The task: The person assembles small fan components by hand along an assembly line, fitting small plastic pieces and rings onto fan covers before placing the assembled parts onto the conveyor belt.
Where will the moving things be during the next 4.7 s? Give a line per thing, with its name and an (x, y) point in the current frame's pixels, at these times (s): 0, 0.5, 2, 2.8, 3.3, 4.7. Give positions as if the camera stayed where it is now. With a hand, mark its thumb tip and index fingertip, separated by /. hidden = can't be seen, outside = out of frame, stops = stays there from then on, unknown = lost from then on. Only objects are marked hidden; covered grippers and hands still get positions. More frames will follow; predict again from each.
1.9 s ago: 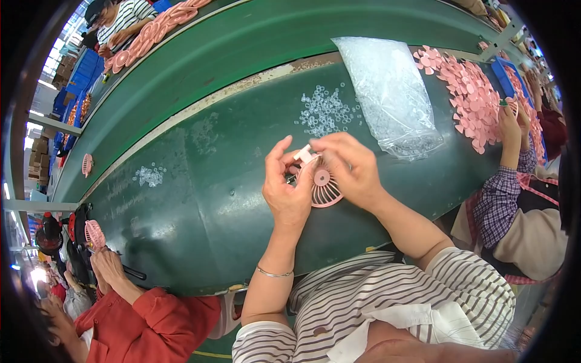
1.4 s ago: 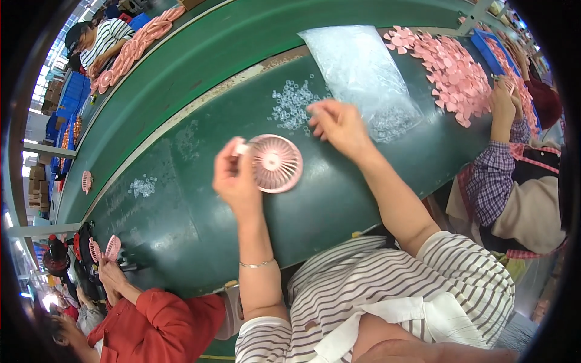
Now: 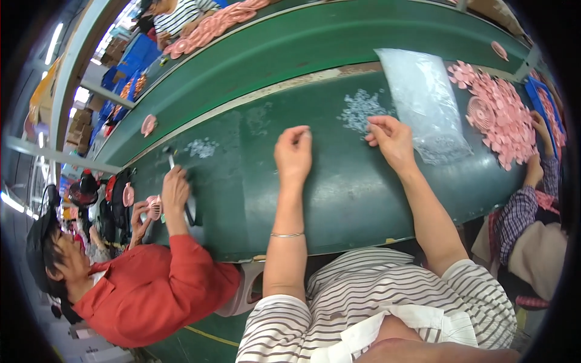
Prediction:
left hand: (309, 131)/(309, 128) (337, 141)/(334, 137) (345, 154)/(343, 145) (343, 157)/(342, 147) stops
right hand: (375, 125)/(372, 121) (371, 133)/(369, 129) (355, 148)/(355, 145) (350, 149)/(350, 149) (348, 150)/(350, 148) (344, 154)/(346, 152)

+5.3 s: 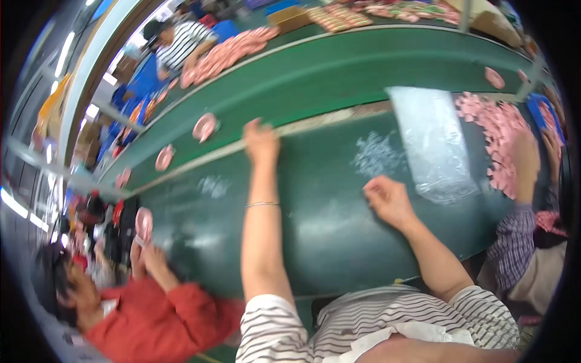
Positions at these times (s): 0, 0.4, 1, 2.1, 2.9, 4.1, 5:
pink fan cover: (205, 127) (205, 127) (269, 132) (374, 219) (369, 218) (455, 114) (463, 127)
pink fan cover: (164, 158) (164, 158) (164, 158) (164, 158) (164, 158) (164, 158) (251, 129)
left hand: (237, 145)/(230, 138) (218, 124)/(212, 127) (258, 136)/(256, 130) (359, 203)/(354, 189) (353, 201)/(344, 191) (426, 110)/(414, 105) (253, 135)/(248, 138)
right hand: (348, 200)/(347, 199) (354, 197)/(355, 193) (358, 180)/(360, 181) (365, 182)/(363, 181) (362, 184)/(356, 185) (365, 178)/(372, 169) (374, 181)/(370, 178)

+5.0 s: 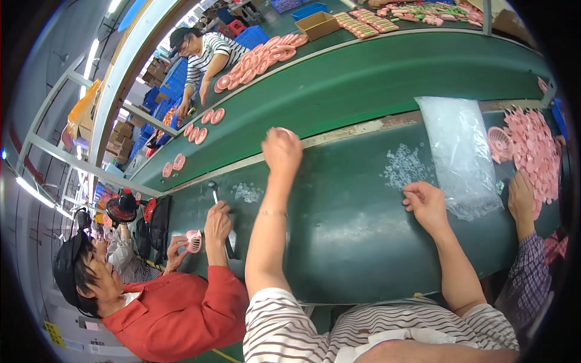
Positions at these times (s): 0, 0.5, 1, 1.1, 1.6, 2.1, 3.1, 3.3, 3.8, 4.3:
pink fan cover: (287, 136) (406, 227) (406, 232) (406, 231) (400, 232) (391, 228) (449, 149) (491, 131) (508, 149) (508, 149)
left hand: (290, 138)/(285, 140) (365, 191)/(358, 185) (387, 209)/(379, 197) (388, 209)/(381, 199) (389, 211)/(383, 201) (382, 205)/(378, 197) (426, 128)/(418, 119) (476, 116)/(466, 107) (371, 174)/(376, 171) (381, 194)/(383, 191)
right hand: (407, 192)/(404, 189) (405, 180)/(401, 175) (399, 192)/(397, 187) (399, 194)/(396, 188) (397, 196)/(394, 191) (396, 208)/(387, 196) (397, 187)/(402, 180) (400, 188)/(404, 185) (404, 180)/(408, 180) (403, 188)/(401, 184)

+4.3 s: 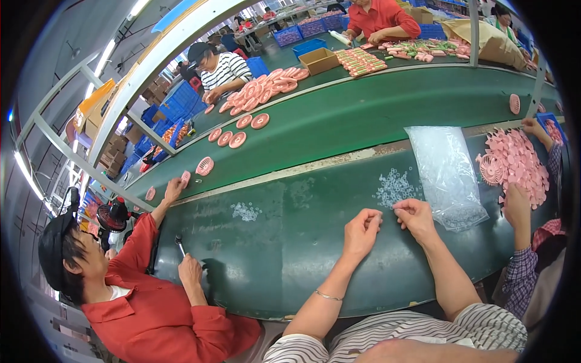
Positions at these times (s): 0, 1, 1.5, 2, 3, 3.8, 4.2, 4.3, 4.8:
pink fan cover: (205, 166) (205, 166) (205, 166) (205, 166) (258, 146) (366, 223) (437, 219) (432, 220) (415, 222)
left hand: (377, 216)/(379, 214) (381, 219)/(381, 216) (382, 219)/(381, 216) (384, 221)/(383, 217) (264, 160)/(268, 158) (336, 224)/(324, 217) (390, 225)/(387, 212) (389, 228)/(387, 215) (390, 230)/(384, 218)
right hand: (397, 211)/(396, 208) (398, 207)/(398, 205) (397, 210)/(397, 207) (395, 211)/(395, 208) (393, 232)/(396, 226) (399, 208)/(400, 204) (403, 205)/(405, 201) (397, 209)/(399, 206) (394, 210)/(396, 208)

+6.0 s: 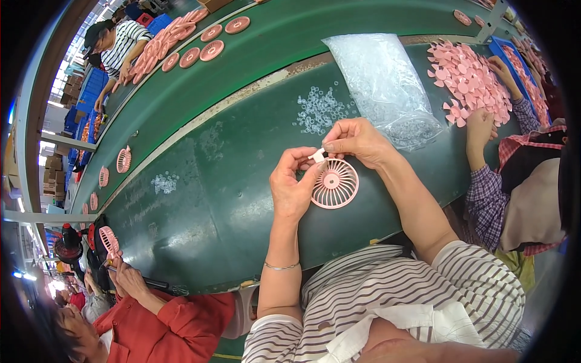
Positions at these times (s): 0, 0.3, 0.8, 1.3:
pink fan cover: (333, 182) (332, 184) (320, 185) (316, 178)
left hand: (321, 162)/(313, 151) (320, 162)/(312, 152) (316, 160)/(307, 148) (309, 157)/(298, 138)
right hand: (327, 147)/(327, 143) (325, 145)/(327, 142) (321, 147)/(320, 143) (323, 140)/(313, 135)

